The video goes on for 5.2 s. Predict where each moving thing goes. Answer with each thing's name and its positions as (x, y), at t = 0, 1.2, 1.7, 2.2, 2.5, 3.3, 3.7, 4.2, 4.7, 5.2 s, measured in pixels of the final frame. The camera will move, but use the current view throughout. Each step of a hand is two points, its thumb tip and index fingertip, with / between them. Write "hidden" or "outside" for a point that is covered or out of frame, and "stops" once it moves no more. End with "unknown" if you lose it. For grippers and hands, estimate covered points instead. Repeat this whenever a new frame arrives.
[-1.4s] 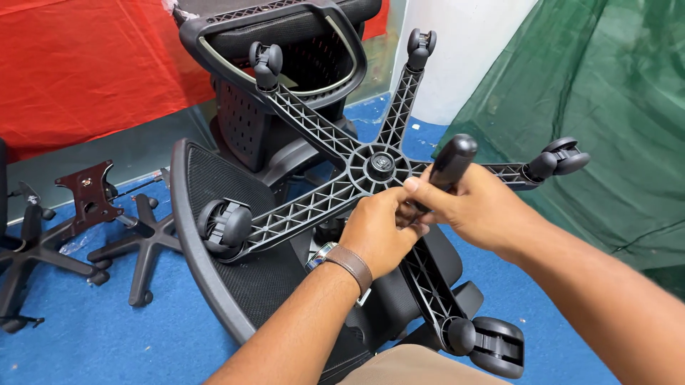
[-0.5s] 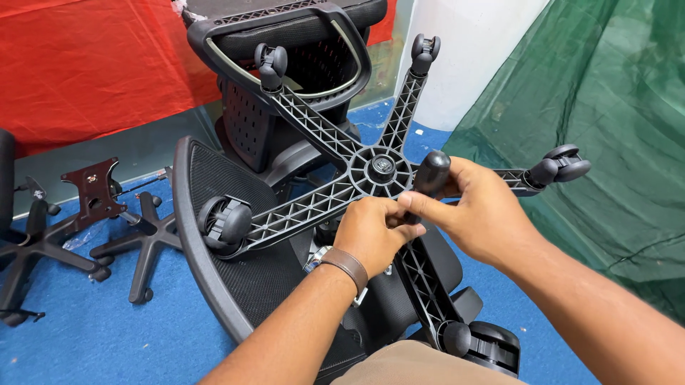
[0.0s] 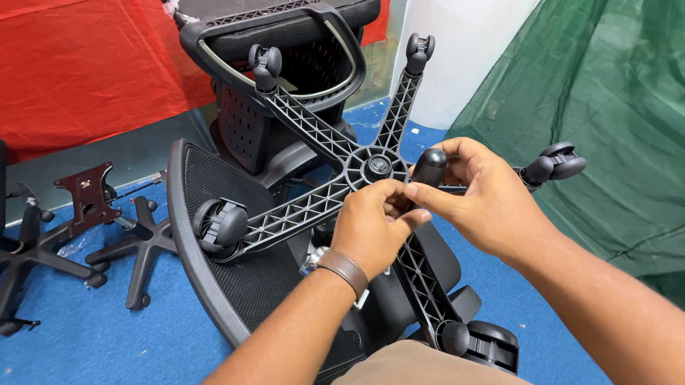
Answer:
black-handled screwdriver: (424, 180) (414, 187) (408, 193) (422, 190) (420, 185) (416, 186) (409, 189) (408, 188) (414, 184) (428, 190)
left hand: (429, 216)/(416, 197) (425, 224)/(414, 206) (425, 231)/(403, 213) (428, 228)/(413, 217) (426, 227)/(412, 218) (420, 224)/(414, 213) (422, 225)/(412, 218) (423, 223)/(409, 221) (416, 224)/(412, 219) (425, 233)/(411, 218)
right hand: (411, 190)/(427, 167) (413, 191)/(413, 167) (408, 200)/(403, 181) (409, 198)/(403, 184) (413, 191)/(408, 170) (414, 191)/(398, 161) (410, 195)/(398, 167) (410, 200)/(396, 176) (413, 199)/(400, 172) (410, 200)/(411, 180)

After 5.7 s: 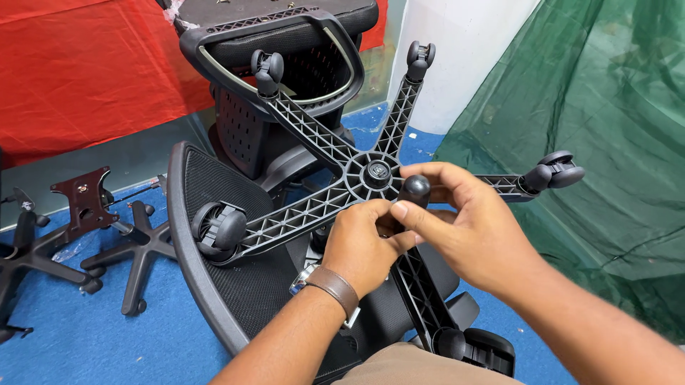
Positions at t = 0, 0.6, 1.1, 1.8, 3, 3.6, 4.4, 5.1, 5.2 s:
right hand: (401, 207)/(403, 183) (407, 213)/(401, 181) (408, 216)/(396, 187) (411, 225)/(403, 199) (400, 224)/(400, 198) (406, 220)/(399, 189) (403, 225)/(399, 193) (414, 208)/(408, 184) (411, 210)/(403, 181)

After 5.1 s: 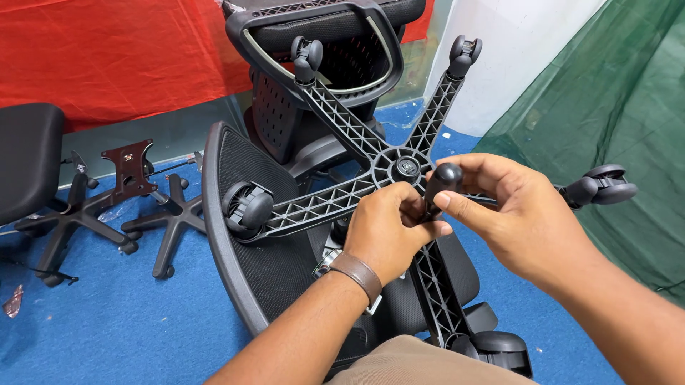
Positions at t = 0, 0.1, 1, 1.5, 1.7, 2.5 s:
black-handled screwdriver: (439, 189) (438, 188) (457, 209) (448, 210) (451, 208) (458, 206)
left hand: (448, 231)/(425, 216) (448, 231)/(420, 218) (449, 252)/(450, 238) (453, 250)/(446, 237) (458, 248)/(441, 231) (453, 247)/(449, 233)
right hand: (444, 198)/(440, 174) (442, 200)/(435, 170) (462, 225)/(447, 187) (454, 223)/(437, 185) (449, 224)/(446, 188) (464, 219)/(451, 183)

